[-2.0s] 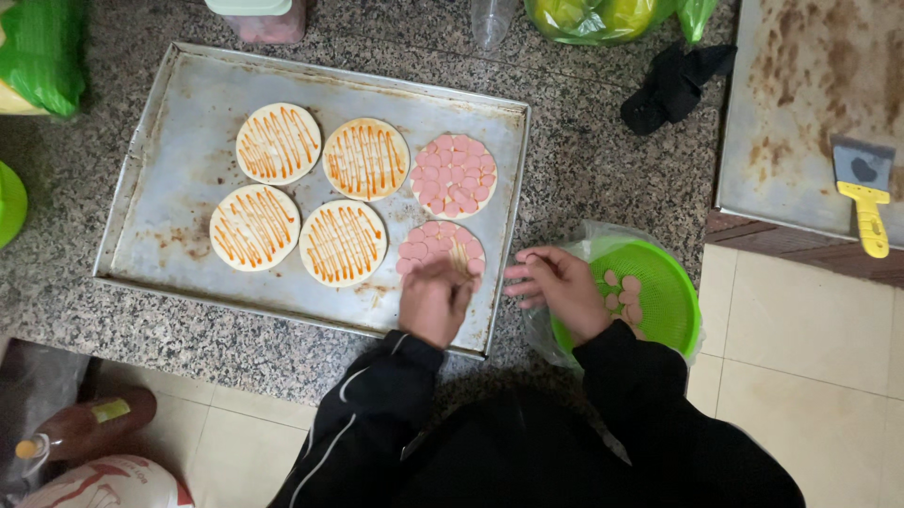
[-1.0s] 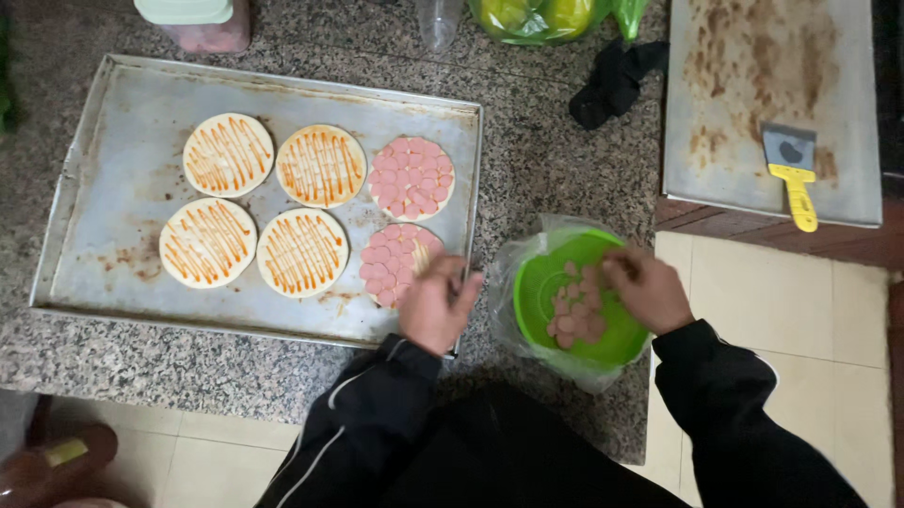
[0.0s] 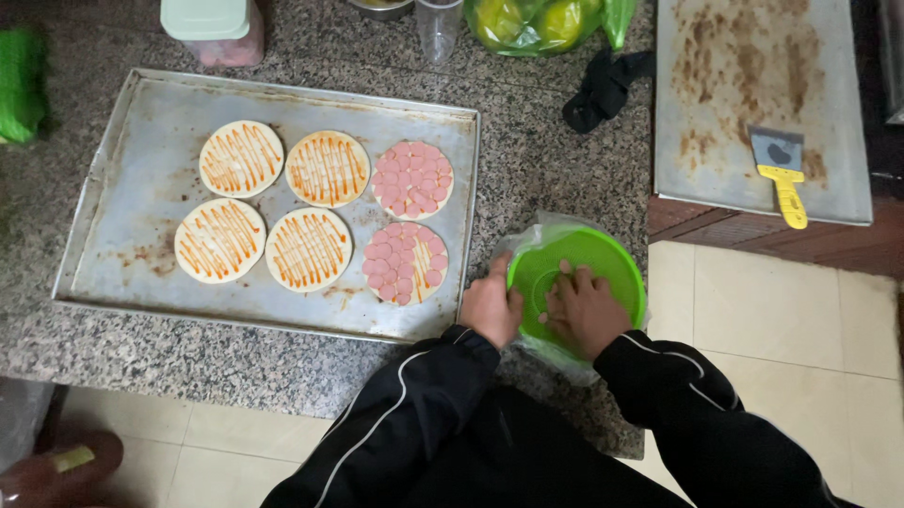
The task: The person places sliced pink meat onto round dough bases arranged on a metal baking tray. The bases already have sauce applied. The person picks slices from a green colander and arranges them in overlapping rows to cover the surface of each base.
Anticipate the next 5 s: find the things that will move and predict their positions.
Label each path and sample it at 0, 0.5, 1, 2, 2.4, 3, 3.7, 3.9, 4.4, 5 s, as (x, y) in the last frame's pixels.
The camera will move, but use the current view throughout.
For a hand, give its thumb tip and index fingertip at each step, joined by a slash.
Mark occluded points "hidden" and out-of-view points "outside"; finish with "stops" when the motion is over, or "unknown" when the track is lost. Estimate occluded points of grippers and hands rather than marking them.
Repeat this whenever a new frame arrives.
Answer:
handful of pink meat slices: (561, 299) (580, 292) (577, 279) (483, 278) (488, 283) (477, 286) (467, 284) (458, 288) (452, 282) (447, 276)
left hand: (513, 289)/(508, 254) (512, 281)/(498, 250) (549, 280)/(548, 258) (464, 270)/(470, 264) (466, 276)/(454, 286) (433, 292)/(423, 295) (427, 281)/(412, 288) (445, 275)/(447, 268) (435, 274)/(424, 284) (430, 265)/(418, 269)
right hand: (546, 325)/(554, 279) (572, 283)/(573, 283) (584, 251)/(573, 280) (477, 264)/(472, 266) (474, 262)/(470, 268) (469, 276)/(467, 267) (460, 274)/(457, 271) (450, 273)/(446, 273) (442, 278)/(440, 281) (443, 258)/(438, 270)

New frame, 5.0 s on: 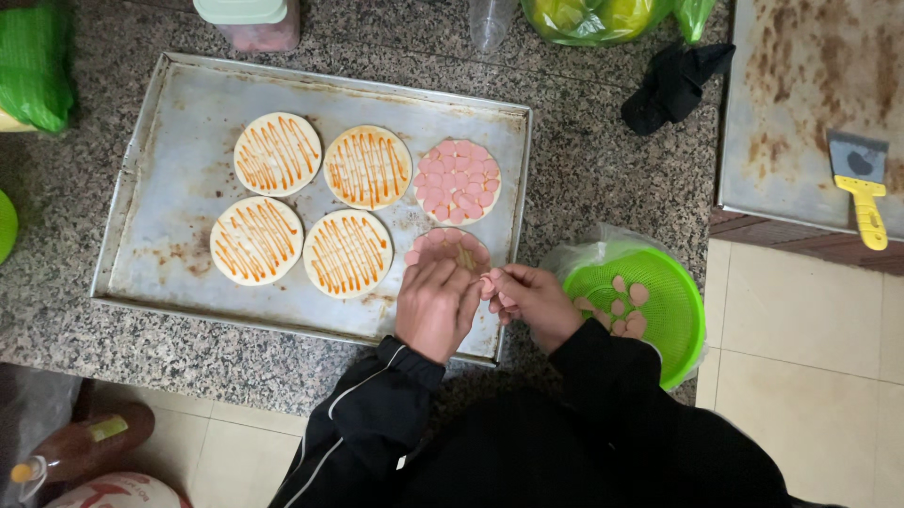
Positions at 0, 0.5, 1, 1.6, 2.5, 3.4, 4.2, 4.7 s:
handful of pink meat slices: (493, 289) (499, 288) (507, 282) (502, 287) (514, 281) (516, 280) (514, 275) (497, 301)
left hand: (482, 284)/(469, 287) (461, 275)/(457, 275) (468, 253)/(459, 251) (493, 280)/(485, 275) (466, 265)/(456, 248) (470, 279)/(467, 281) (466, 278)/(455, 274) (453, 301)/(446, 307)
right hand: (490, 271)/(483, 282) (494, 265)/(488, 280) (501, 272)/(497, 272) (495, 276)/(490, 270) (516, 274)/(507, 256) (516, 262)/(503, 261) (509, 268)/(501, 265) (489, 286)/(480, 289)

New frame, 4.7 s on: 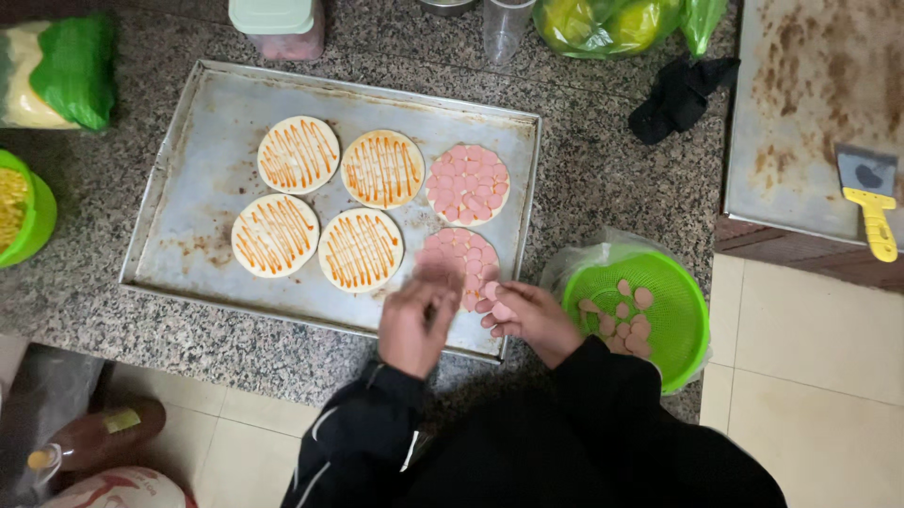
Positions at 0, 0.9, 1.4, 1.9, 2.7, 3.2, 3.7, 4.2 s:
handful of pink meat slices: (499, 301) (599, 336) (561, 342) (556, 320) (652, 305) (645, 311) (638, 317) (662, 324)
left hand: (455, 299)/(449, 305) (580, 335)/(579, 322) (475, 304)/(464, 310) (463, 293)/(454, 292) (534, 306)/(524, 297) (572, 328)/(561, 286) (584, 313)/(578, 300) (603, 328)/(595, 337)
right hand: (492, 285)/(483, 289) (601, 331)/(583, 322) (561, 330)/(535, 319) (548, 321)/(536, 298) (659, 304)/(650, 297) (576, 322)/(586, 309) (635, 304)/(627, 309) (673, 295)/(674, 319)

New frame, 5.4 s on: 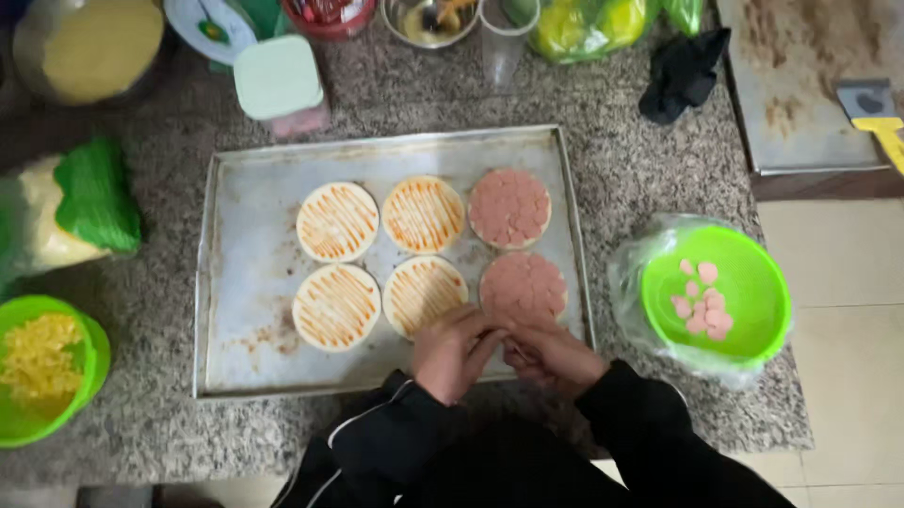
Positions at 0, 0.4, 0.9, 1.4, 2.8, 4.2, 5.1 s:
handful of pink meat slices: hidden (569, 280) (559, 245) (542, 235) (437, 214) (456, 197) (455, 204)
left hand: (508, 324)/(510, 324) (472, 242)/(470, 241) (506, 227)/(500, 227) (499, 214)/(493, 208) (424, 200)/(420, 192) (407, 168)/(398, 168) (408, 180)/(409, 175)
right hand: (499, 311)/(503, 340) (567, 273)/(558, 263) (552, 230)/(548, 229) (547, 214)/(529, 216) (433, 200)/(431, 204) (454, 183)/(450, 191) (457, 188)/(446, 198)

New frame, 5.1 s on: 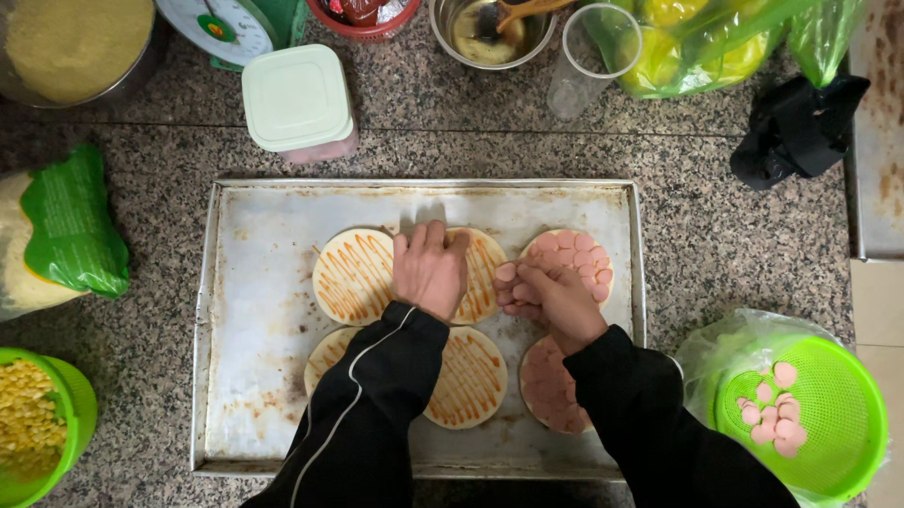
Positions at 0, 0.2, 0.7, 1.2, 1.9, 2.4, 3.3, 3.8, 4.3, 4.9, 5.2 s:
handful of pink meat slices: (514, 284) (513, 283) (499, 295) (505, 294) (520, 284) (527, 280) (567, 326) (665, 330) (656, 320) (610, 319) (545, 321)
left hand: (462, 251)/(462, 244) (462, 251)/(464, 241) (485, 289)/(480, 279) (465, 272)/(457, 276) (458, 253)/(451, 257) (507, 281)/(501, 274) (562, 334)/(565, 323) (545, 287)/(542, 285) (566, 286)/(557, 281) (583, 309)/(580, 302) (541, 320)/(541, 310)
right hand: (519, 267)/(504, 273) (517, 266)/(501, 270) (499, 282)/(487, 281) (504, 284)/(488, 276) (518, 282)/(509, 261) (527, 270)/(512, 252) (551, 327)/(549, 328) (671, 325)/(666, 297) (660, 318)/(649, 306) (610, 317)/(602, 291) (553, 316)/(538, 294)

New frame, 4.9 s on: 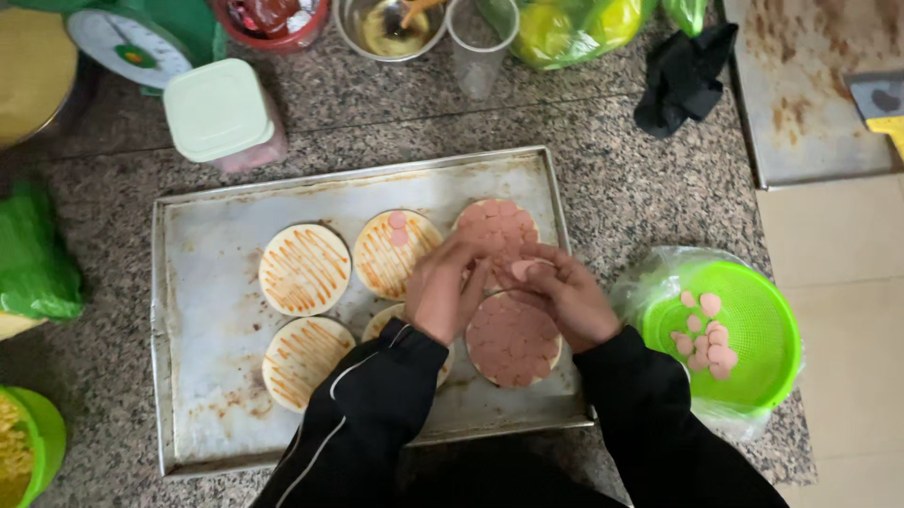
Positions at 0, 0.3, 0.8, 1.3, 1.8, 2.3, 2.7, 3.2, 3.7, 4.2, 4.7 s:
handful of pink meat slices: (528, 270) (469, 280) (435, 270) (439, 264) (442, 262) (441, 280) (448, 285) (442, 268) (441, 268) (438, 272) (436, 276)
round pink meat slice: hidden hidden hidden (435, 260) (438, 258) hidden hidden hidden hidden hidden (395, 272)
left hand: (494, 261)/(492, 255) (459, 277)/(459, 268) (375, 262)/(372, 265) (395, 252)/(391, 254) (387, 252)/(381, 259) (414, 267)/(413, 270) (408, 277)/(409, 280) (393, 272)/(390, 277) (397, 269)/(388, 271) (395, 264)/(383, 268) (378, 283)/(372, 288)
right hand: (526, 267)/(520, 246) (472, 273)/(461, 257) (435, 254)/(431, 261) (435, 261)/(437, 252) (442, 246)/(435, 251) (423, 252)/(423, 266) (426, 268)/(429, 276) (433, 263)/(437, 259) (440, 268)/(439, 256) (439, 263)/(434, 257) (439, 272)/(431, 262)

